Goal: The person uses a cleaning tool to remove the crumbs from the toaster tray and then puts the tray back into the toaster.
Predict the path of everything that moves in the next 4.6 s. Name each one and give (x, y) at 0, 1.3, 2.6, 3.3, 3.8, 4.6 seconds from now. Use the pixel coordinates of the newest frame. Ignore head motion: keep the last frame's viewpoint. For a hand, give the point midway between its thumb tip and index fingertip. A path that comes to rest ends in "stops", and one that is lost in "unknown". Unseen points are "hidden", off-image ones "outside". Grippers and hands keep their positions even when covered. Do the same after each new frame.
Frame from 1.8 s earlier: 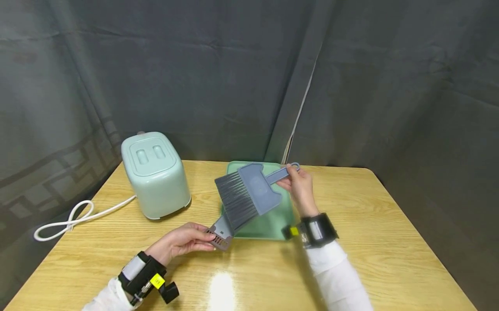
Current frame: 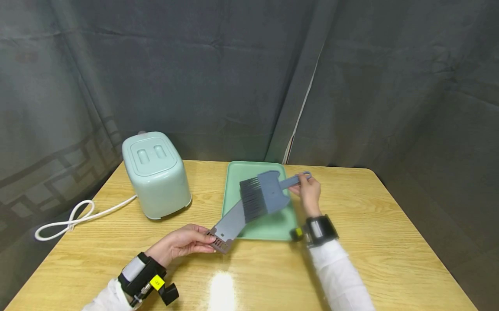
blue-gray hand brush: (270, 194) (285, 191) (292, 184) (254, 199) (252, 202) (269, 197)
gray metal crumb tray: (231, 224) (233, 223) (234, 222) (225, 232) (224, 231) (231, 226)
right hand: (303, 176) (320, 177) (332, 171) (288, 176) (285, 181) (302, 181)

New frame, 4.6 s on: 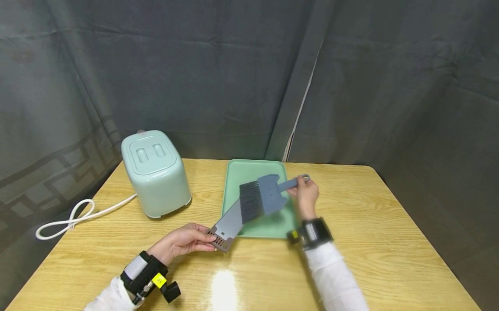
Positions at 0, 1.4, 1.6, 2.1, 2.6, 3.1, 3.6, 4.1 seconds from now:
blue-gray hand brush: (268, 195) (288, 190) (290, 189) (281, 186) (261, 191) (246, 198) (245, 202) (248, 203)
gray metal crumb tray: (230, 224) (233, 220) (233, 220) (232, 220) (225, 225) (220, 238) (219, 240) (220, 232)
right hand: (301, 179) (323, 177) (326, 177) (318, 173) (298, 172) (281, 175) (276, 178) (280, 180)

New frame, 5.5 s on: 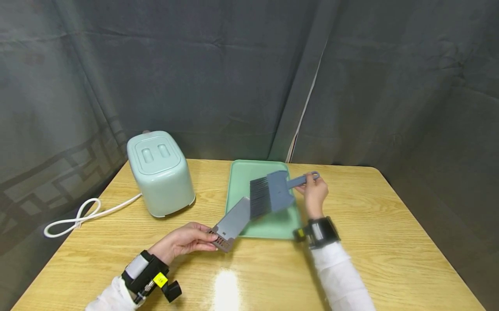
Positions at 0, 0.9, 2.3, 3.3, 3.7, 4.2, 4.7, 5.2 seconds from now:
blue-gray hand brush: (278, 192) (289, 189) (284, 178) (253, 196) (248, 199) (255, 197) (266, 195) (274, 193)
gray metal crumb tray: (233, 223) (234, 222) (235, 221) (224, 234) (222, 239) (227, 231) (231, 225) (233, 221)
right hand: (310, 176) (324, 176) (327, 165) (288, 176) (282, 178) (288, 180) (299, 180) (308, 179)

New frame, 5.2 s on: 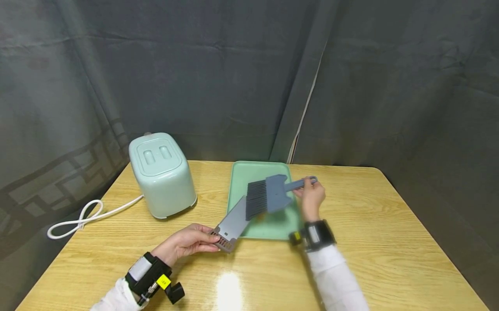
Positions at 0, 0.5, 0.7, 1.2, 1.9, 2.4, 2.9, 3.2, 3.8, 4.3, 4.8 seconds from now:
blue-gray hand brush: (275, 194) (281, 193) (283, 193) (290, 193) (305, 191) (303, 181) (277, 183) (260, 192) (251, 202) (258, 201) (270, 196)
gray metal crumb tray: (235, 222) (235, 220) (235, 220) (237, 220) (236, 221) (237, 222) (235, 223) (226, 230) (222, 236) (225, 230) (231, 227)
right hand: (309, 180) (315, 180) (318, 181) (325, 181) (344, 182) (345, 173) (317, 168) (296, 172) (284, 178) (290, 179) (302, 178)

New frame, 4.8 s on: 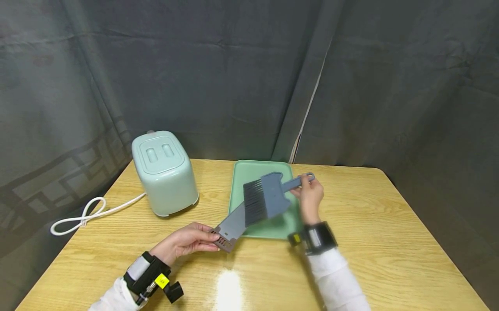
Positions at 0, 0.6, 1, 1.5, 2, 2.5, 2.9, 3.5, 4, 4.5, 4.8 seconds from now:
blue-gray hand brush: (272, 195) (283, 191) (287, 191) (291, 189) (296, 188) (307, 186) (310, 181) (283, 186) (262, 195) (257, 199) (261, 198)
gray metal crumb tray: (233, 225) (236, 223) (237, 224) (238, 224) (237, 222) (236, 222) (236, 222) (236, 222) (226, 231) (226, 236) (229, 231)
right hand: (305, 177) (316, 176) (321, 176) (326, 176) (332, 177) (348, 177) (354, 174) (325, 173) (299, 178) (292, 181) (295, 181)

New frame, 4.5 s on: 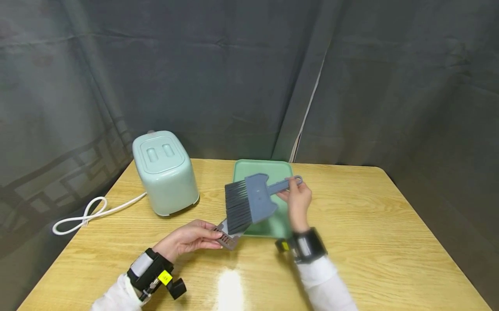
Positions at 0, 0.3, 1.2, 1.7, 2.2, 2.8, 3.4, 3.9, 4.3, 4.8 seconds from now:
blue-gray hand brush: (257, 198) (261, 197) (276, 191) (283, 190) (289, 190) (295, 188) (298, 186) (289, 182) (276, 187) (267, 195)
gray metal crumb tray: (227, 235) (230, 230) (236, 223) (238, 219) (239, 219) (240, 219) (240, 220) (239, 220) (236, 225) (235, 229)
right hand: (292, 180) (296, 180) (312, 179) (320, 178) (326, 178) (332, 179) (338, 177) (331, 173) (314, 174) (303, 179)

